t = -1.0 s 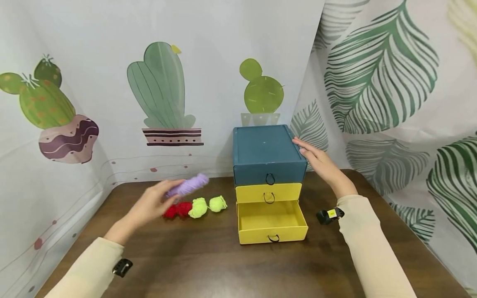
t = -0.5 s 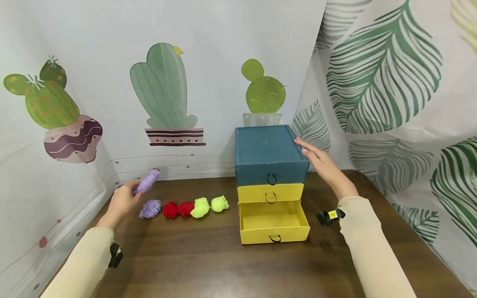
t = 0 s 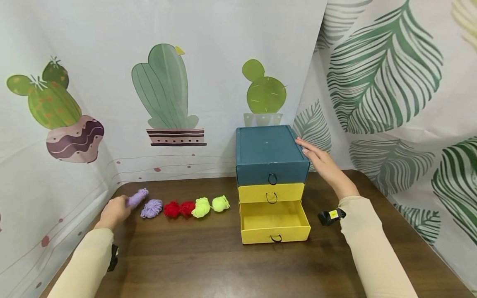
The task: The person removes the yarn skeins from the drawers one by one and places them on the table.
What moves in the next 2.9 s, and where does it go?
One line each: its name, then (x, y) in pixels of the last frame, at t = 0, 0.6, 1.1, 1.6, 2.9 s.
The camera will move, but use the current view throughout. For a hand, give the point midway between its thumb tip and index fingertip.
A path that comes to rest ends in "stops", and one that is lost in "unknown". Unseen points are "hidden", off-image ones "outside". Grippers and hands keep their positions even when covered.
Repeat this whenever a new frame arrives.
left hand: (127, 204) (131, 200) (190, 180) (284, 238) (278, 232)

